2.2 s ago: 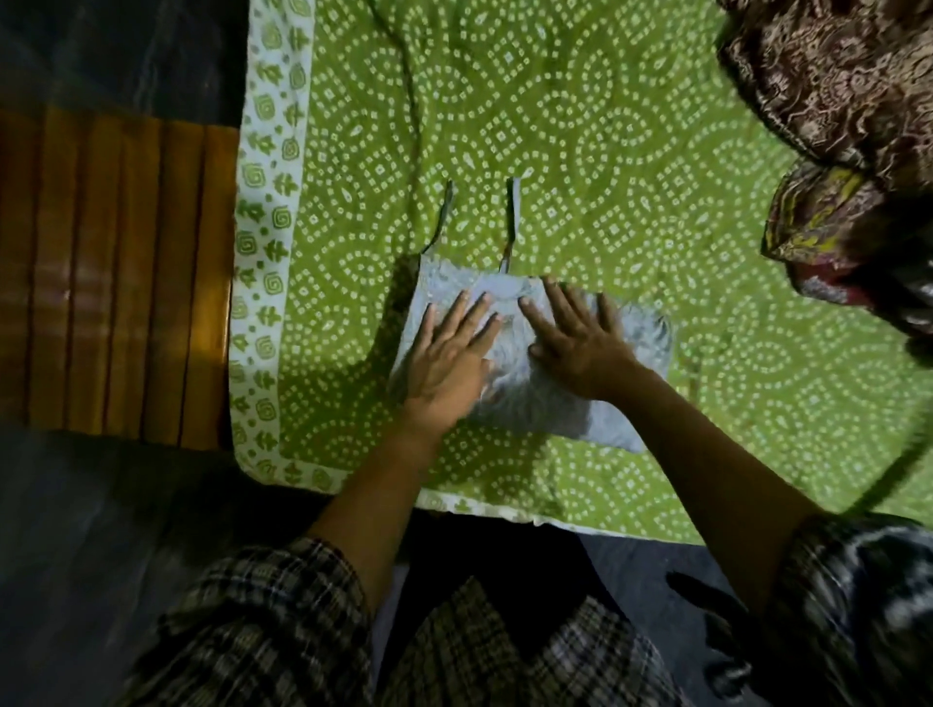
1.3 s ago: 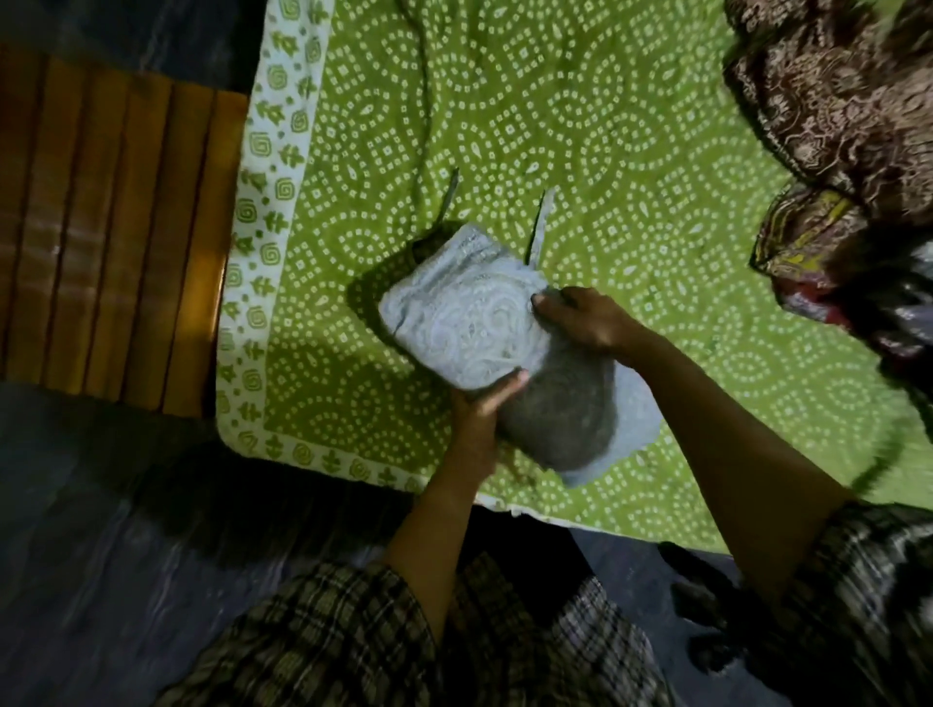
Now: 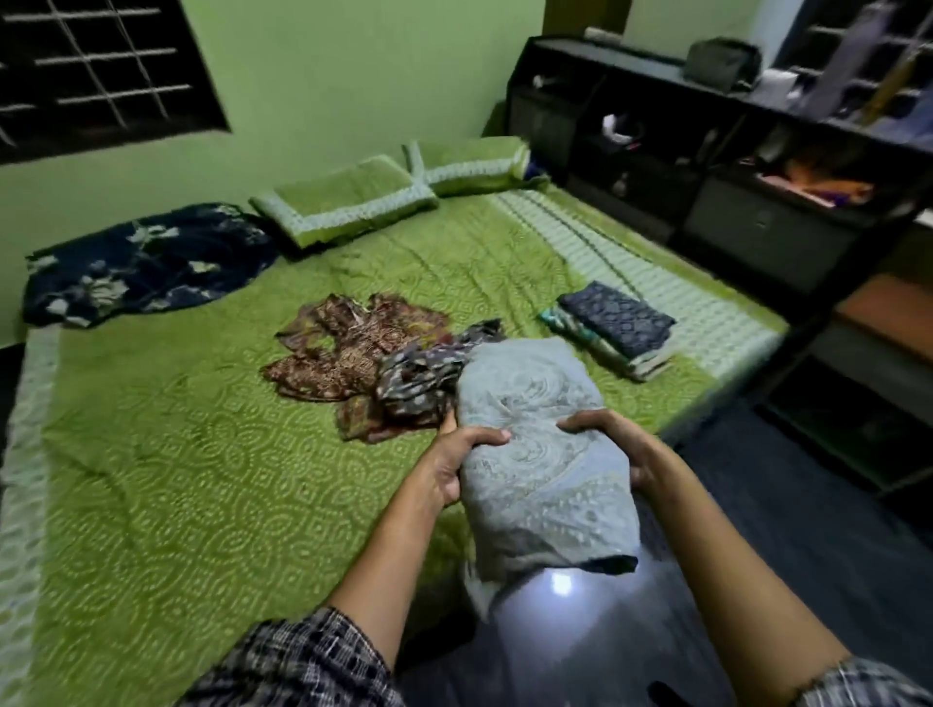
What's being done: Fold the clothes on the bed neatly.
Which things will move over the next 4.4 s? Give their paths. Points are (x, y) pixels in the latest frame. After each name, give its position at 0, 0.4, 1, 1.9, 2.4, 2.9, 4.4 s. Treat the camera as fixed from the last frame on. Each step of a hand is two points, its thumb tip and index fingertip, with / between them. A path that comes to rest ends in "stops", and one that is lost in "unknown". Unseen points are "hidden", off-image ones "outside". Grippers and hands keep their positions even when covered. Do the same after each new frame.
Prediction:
light grey embroidered garment: (542, 455) (675, 387) (660, 301) (618, 297) stops
dark grey garment with white floral print: (426, 373) (426, 373) (426, 373) (426, 373) (426, 373) (426, 373) (453, 323)
left hand: (516, 447)/(499, 402) (660, 371)/(626, 345) (650, 280)/(622, 281) (628, 294)/(622, 301) (568, 286)/(563, 299) (432, 334)/(430, 344) (410, 264)/(404, 260)
right hand: (554, 432)/(539, 419) (694, 368)/(671, 367) (670, 284)/(661, 292) (630, 284)/(624, 289) (591, 275)/(585, 292) (473, 326)/(471, 340) (421, 234)/(429, 241)

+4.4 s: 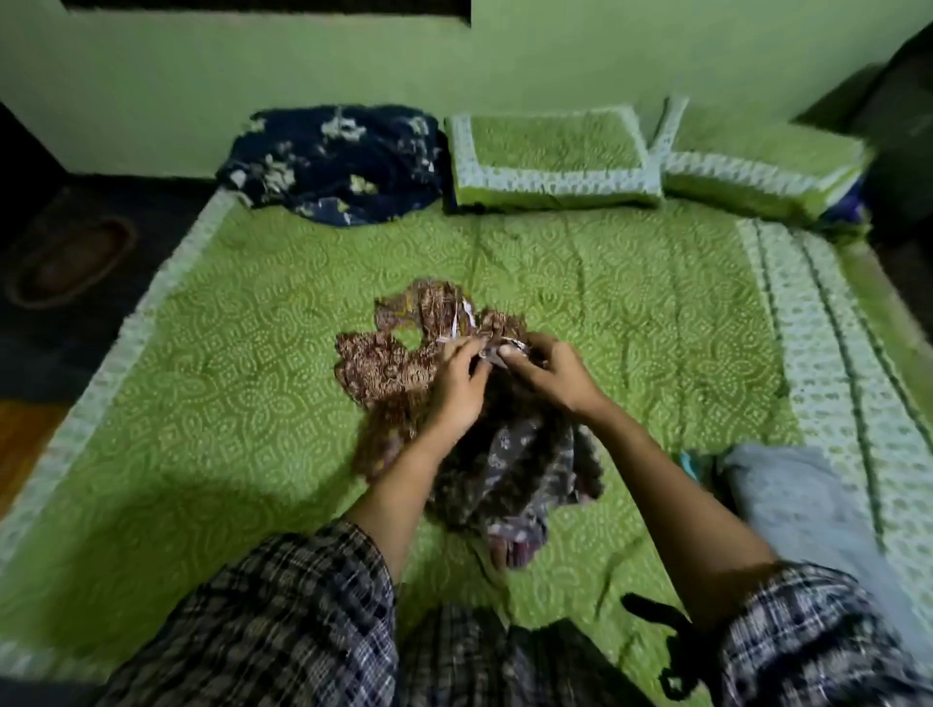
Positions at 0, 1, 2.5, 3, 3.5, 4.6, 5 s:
dark grey garment with white floral print: (510, 452) (548, 259) hidden (450, 272) (543, 252) (594, 280) (576, 293)
left hand: (477, 364)/(478, 349) outside unknown
right hand: (498, 346)/(507, 360) (616, 185)/(619, 162) outside/(639, 146) outside/(580, 32) outside outside outside

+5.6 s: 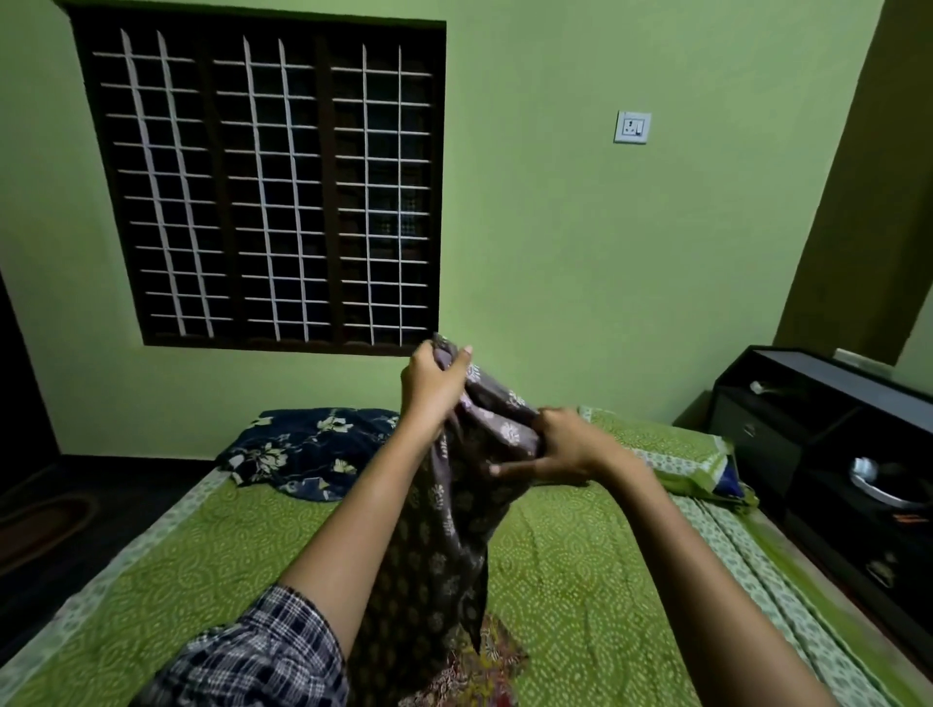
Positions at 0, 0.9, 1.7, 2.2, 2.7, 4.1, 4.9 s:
dark grey garment with white floral print: (437, 518) (562, 579) (555, 505) (605, 615) (646, 500) outside outside
left hand: (464, 345)/(453, 362) (485, 489)/(491, 482) (502, 393)/(508, 398) (557, 432)/(562, 442) (586, 450)/(590, 455) outside outside
right hand: (490, 470)/(512, 444) (585, 436)/(583, 391) (680, 424)/(682, 431) (694, 464)/(689, 468) (735, 494)/(726, 489) outside outside

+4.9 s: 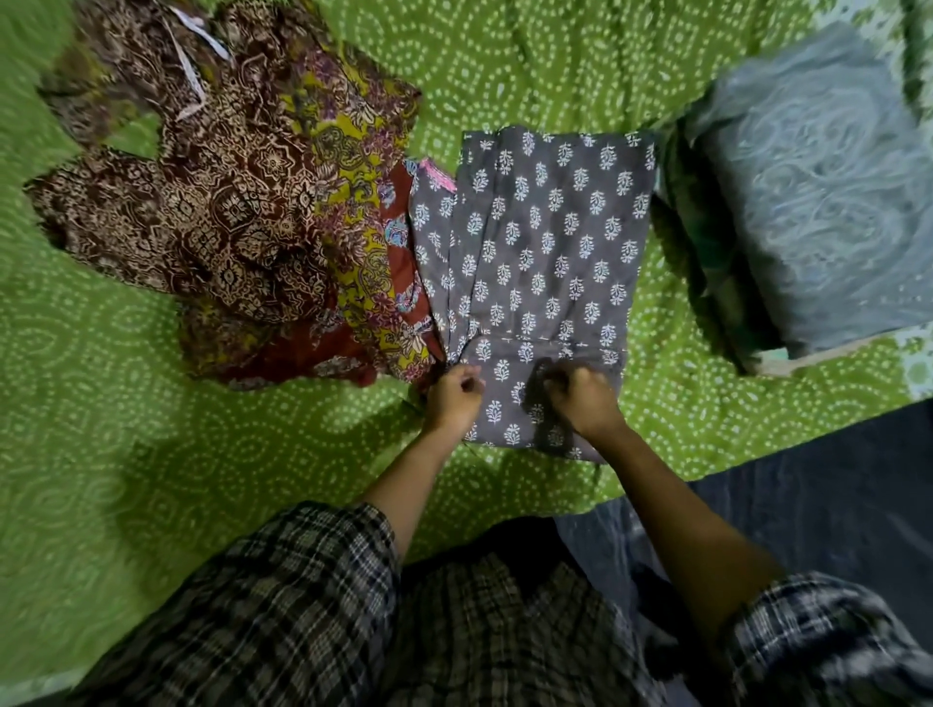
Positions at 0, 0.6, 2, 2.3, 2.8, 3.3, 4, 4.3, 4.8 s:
dark grey garment with white floral print: (536, 292) (533, 289) (549, 286) (543, 289) (542, 300) (538, 312) (536, 342) (534, 340) (535, 393)
left hand: (477, 385)/(477, 375) (466, 415)/(463, 415) (537, 301)/(536, 274) (519, 339)/(517, 300) (483, 456)/(497, 398) (446, 431)/(492, 394) (494, 356)/(503, 313) (482, 423)/(501, 353) (472, 433)/(481, 425)
right hand: (550, 382)/(553, 377) (540, 446)/(527, 389) (569, 299)/(568, 293) (554, 345)/(564, 310) (528, 461)/(542, 418) (570, 445)/(542, 404) (575, 370)/(560, 320) (528, 436)/(524, 358) (578, 441)/(519, 404)

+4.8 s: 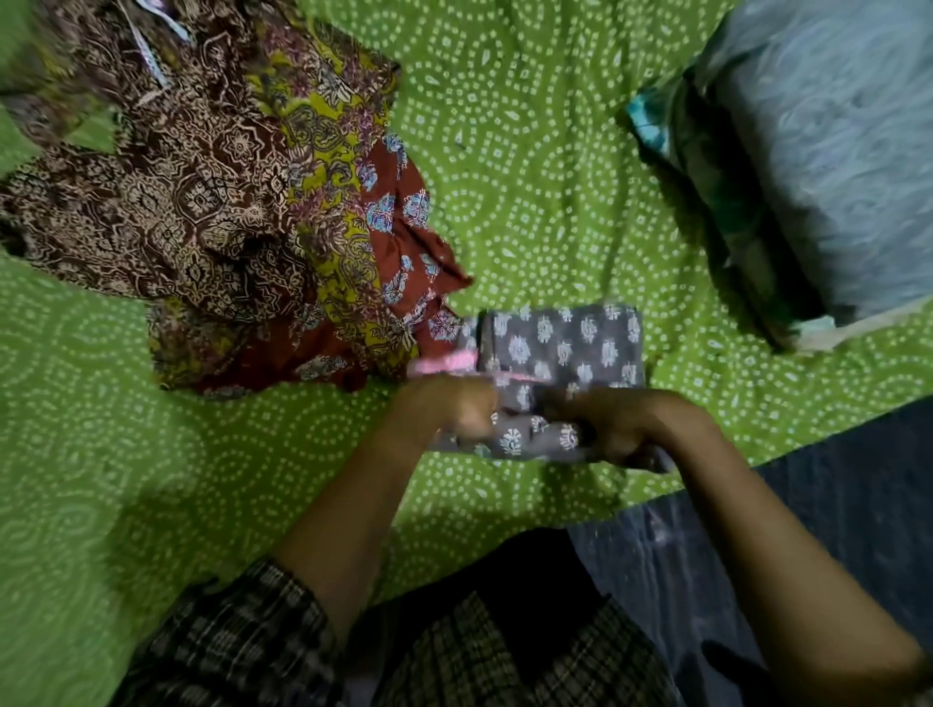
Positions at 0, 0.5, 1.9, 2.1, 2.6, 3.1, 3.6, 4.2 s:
dark grey garment with white floral print: (542, 382) (541, 342) (600, 342) (702, 320) outside (803, 177) (814, 104) (814, 104)
left hand: (474, 433)/(483, 425) (474, 405)/(497, 345) (546, 312)/(575, 303) (730, 253)/(749, 252) outside (851, 175)/(803, 152) (603, 187)/(614, 184) (144, 298)/(195, 288)
right hand: (596, 435)/(525, 397) (527, 379)/(521, 331) (820, 460)/(700, 386) (841, 391)/(799, 309) outside outside (780, 92)/(757, 119) (304, 246)/(294, 270)

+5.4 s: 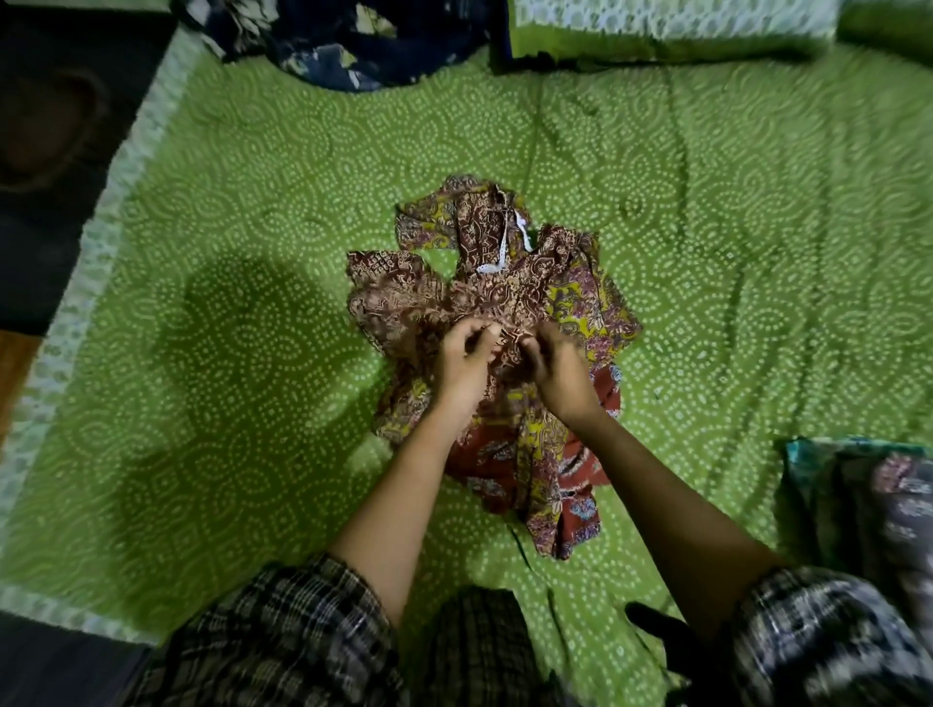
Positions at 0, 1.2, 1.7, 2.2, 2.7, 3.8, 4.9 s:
maroon and cream patterned garment: (474, 299) (628, 475) (530, 340) (663, 428) (651, 386) (605, 225) (611, 301)

